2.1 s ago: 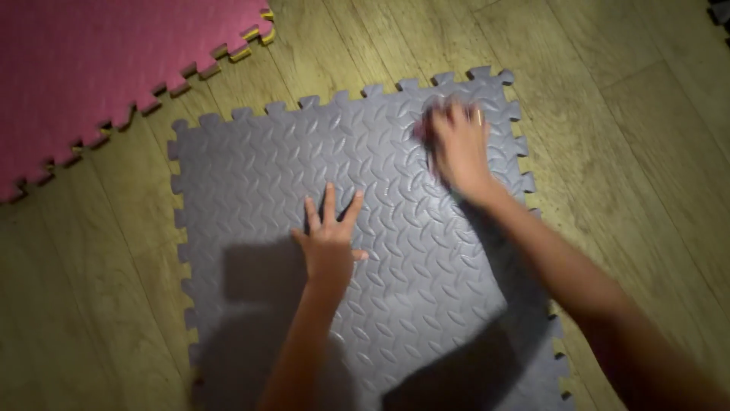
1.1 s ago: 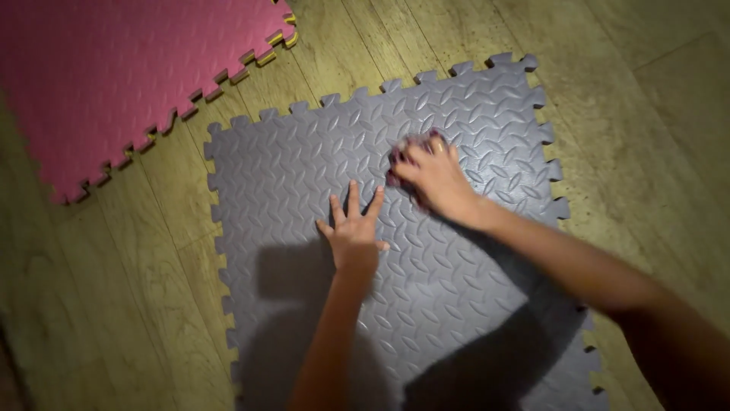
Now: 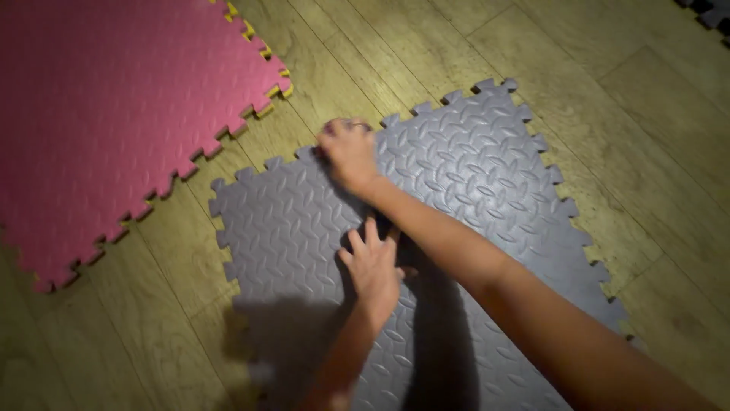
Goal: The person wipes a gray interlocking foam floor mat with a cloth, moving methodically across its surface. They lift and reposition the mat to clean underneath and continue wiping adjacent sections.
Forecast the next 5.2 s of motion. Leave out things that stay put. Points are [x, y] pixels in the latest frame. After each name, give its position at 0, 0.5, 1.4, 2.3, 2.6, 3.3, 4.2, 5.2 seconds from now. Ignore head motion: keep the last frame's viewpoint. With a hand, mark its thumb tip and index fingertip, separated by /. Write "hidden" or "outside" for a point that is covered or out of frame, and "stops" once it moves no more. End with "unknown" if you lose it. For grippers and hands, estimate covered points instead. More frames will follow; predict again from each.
gray foam floor mat: [416, 274] [416, 278] [411, 292] [461, 235] [462, 241] [455, 293] [453, 291] [437, 268]
maroon patterned cloth: [336, 139] [483, 135] [508, 269] [448, 191] [438, 202] [344, 329] [352, 303] [253, 184]
left hand: [408, 274]/[399, 221] [315, 255]/[259, 217] [236, 196]/[206, 179] [336, 177]/[297, 158] [322, 235]/[289, 230] [338, 362]/[308, 312] [327, 337]/[302, 270] [322, 347]/[296, 271]
right hand: [328, 154]/[323, 142] [476, 139]/[471, 128] [502, 262]/[506, 259] [446, 210]/[435, 191] [437, 218]/[424, 203] [335, 343]/[324, 334] [351, 322]/[335, 312] [241, 195]/[235, 186]

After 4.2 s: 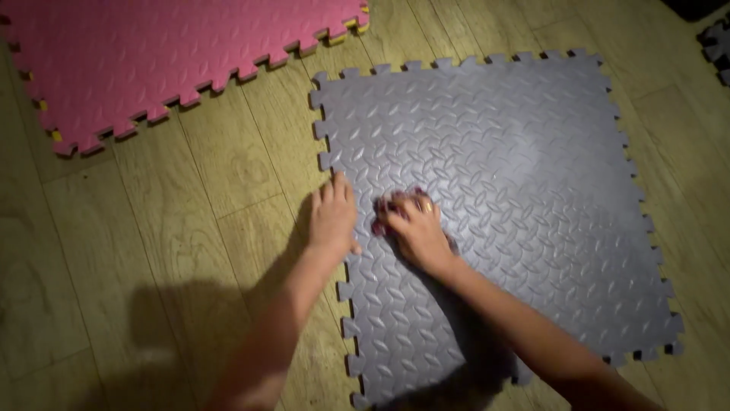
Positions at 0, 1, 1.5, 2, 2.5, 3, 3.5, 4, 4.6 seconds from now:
gray foam floor mat: [488, 211] [484, 185] [472, 221] [475, 204] [463, 201] [466, 208] [453, 206] [466, 213] [452, 199]
maroon patterned cloth: [397, 211] [315, 87] [435, 215] [429, 76] [471, 203] [457, 92] [503, 226] [491, 92] [567, 149]
left hand: [356, 249]/[345, 180] [354, 254]/[341, 179] [352, 228]/[342, 184] [386, 230]/[385, 158] [395, 201]/[397, 152] [430, 223]/[431, 160] [428, 196]/[458, 167] [430, 190]/[460, 164] [506, 206]/[531, 170]
right hand: [391, 230]/[381, 216] [300, 96]/[297, 84] [439, 243]/[425, 233] [420, 85]/[420, 69] [461, 224]/[458, 210] [452, 100]/[453, 82] [494, 247]/[488, 231] [479, 99]/[484, 87] [556, 158]/[561, 141]

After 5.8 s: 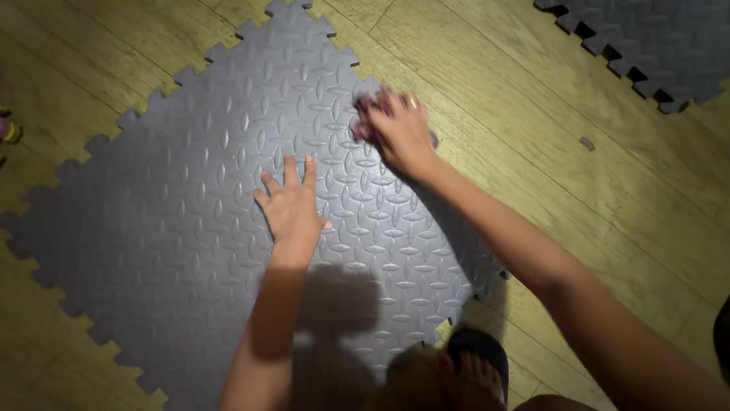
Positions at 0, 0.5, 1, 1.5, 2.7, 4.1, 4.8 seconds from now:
gray foam floor mat: [257, 223] [269, 235] [266, 235] [260, 231] [258, 247] [262, 261] [270, 263]
maroon patterned cloth: [376, 116] [422, 182] [299, 42] [355, 125] [289, 96] [238, 52] [159, 52]
left hand: [326, 225]/[309, 157] [318, 206]/[314, 138] [310, 198]/[311, 120] [307, 194]/[292, 107] [306, 196]/[246, 123] [286, 194]/[234, 136] [271, 219]/[231, 175]
right hand: [366, 129]/[366, 115] [431, 197]/[402, 185] [297, 83]/[287, 42] [361, 152]/[345, 123] [297, 120]/[283, 104] [249, 74]/[233, 61] [172, 64]/[156, 58]

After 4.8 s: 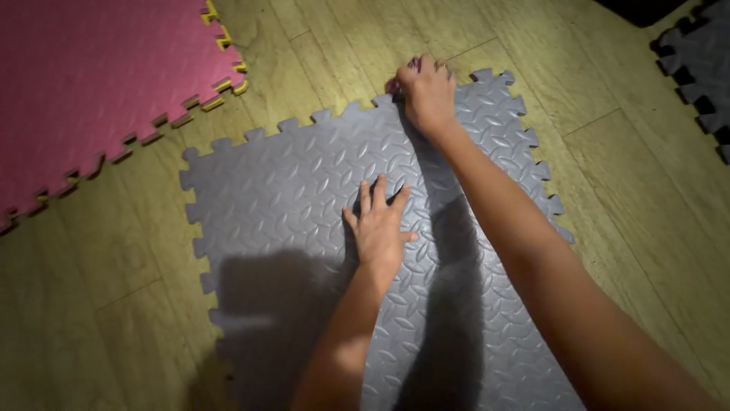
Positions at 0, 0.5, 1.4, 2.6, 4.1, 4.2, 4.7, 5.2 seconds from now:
gray foam floor mat: [394, 274] [393, 268] [401, 282] [413, 262] [420, 256] [416, 258] [453, 270] [442, 280]
maroon patterned cloth: [408, 78] [426, 105] [432, 165] [357, 101] [551, 214] [532, 255] [625, 263] [485, 345]
left hand: [414, 238]/[407, 187] [382, 251]/[374, 189] [352, 263]/[349, 192] [354, 259]/[350, 192] [410, 280]/[439, 220] [414, 270]/[441, 219] [476, 325]/[527, 267] [453, 309]/[467, 255]
right hand: [410, 89]/[403, 80] [426, 113]/[425, 104] [422, 178]/[426, 174] [362, 120]/[348, 103] [547, 222]/[554, 200] [521, 266]/[523, 252] [612, 275]/[624, 261] [482, 363]/[483, 344]

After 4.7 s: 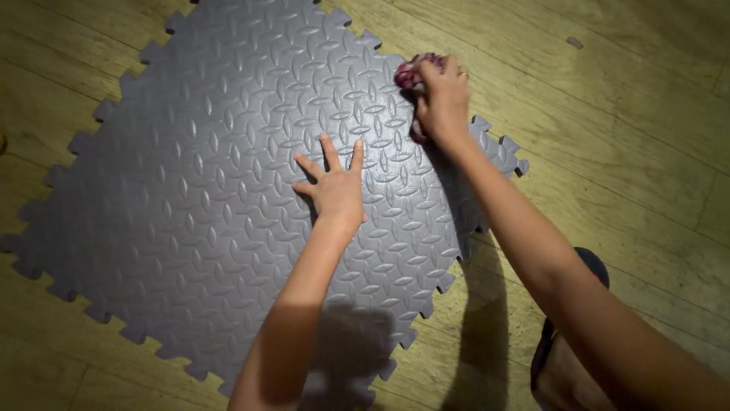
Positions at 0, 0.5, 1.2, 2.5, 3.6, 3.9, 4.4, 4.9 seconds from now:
gray foam floor mat: [268, 200] [287, 199] [308, 213] [212, 274] outside outside outside outside
maroon patterned cloth: [420, 78] [371, 230] [329, 214] [339, 205] [169, 314] outside outside [203, 159]
left hand: [360, 220]/[360, 142] [335, 222]/[307, 172] [164, 326]/[144, 350] outside outside outside outside [14, 290]/outside
right hand: [421, 95]/[417, 76] [381, 245]/[367, 230] [332, 212]/[330, 183] [334, 203]/[338, 172] [153, 294]/[163, 283] outside outside [165, 138]/[138, 85]

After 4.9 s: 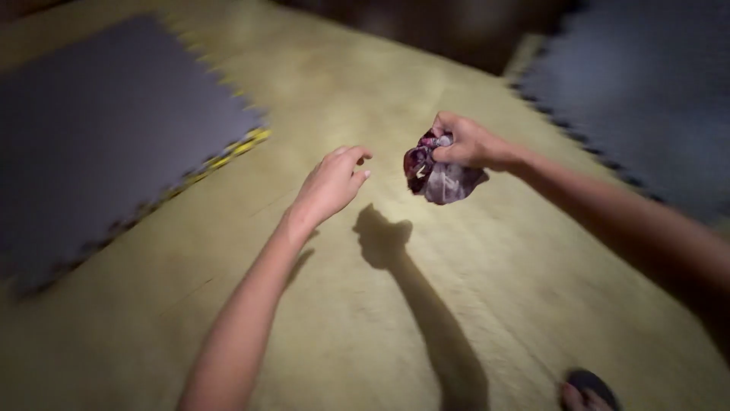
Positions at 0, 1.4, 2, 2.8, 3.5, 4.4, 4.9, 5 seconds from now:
maroon patterned cloth: [440, 170] [713, 254] [595, 297] [319, 289] [334, 267] [295, 252] [285, 251] [263, 240]
gray foam floor mat: [644, 97] [688, 128] [505, 163] [385, 291] [392, 264] [354, 251] [340, 252] [338, 251]
left hand: [364, 175]/[364, 158] [599, 186]/[583, 165] [431, 182]/[409, 175] [277, 362]/[250, 372] [308, 299]/[280, 263] [313, 294]/[267, 268] [306, 293]/[269, 271] [310, 295]/[270, 275]
right hand: [437, 154]/[438, 136] outside [564, 263]/[561, 279] [322, 265]/[314, 257] [336, 283]/[327, 261] [305, 270]/[291, 260] [279, 277]/[264, 258] [256, 256]/[246, 243]

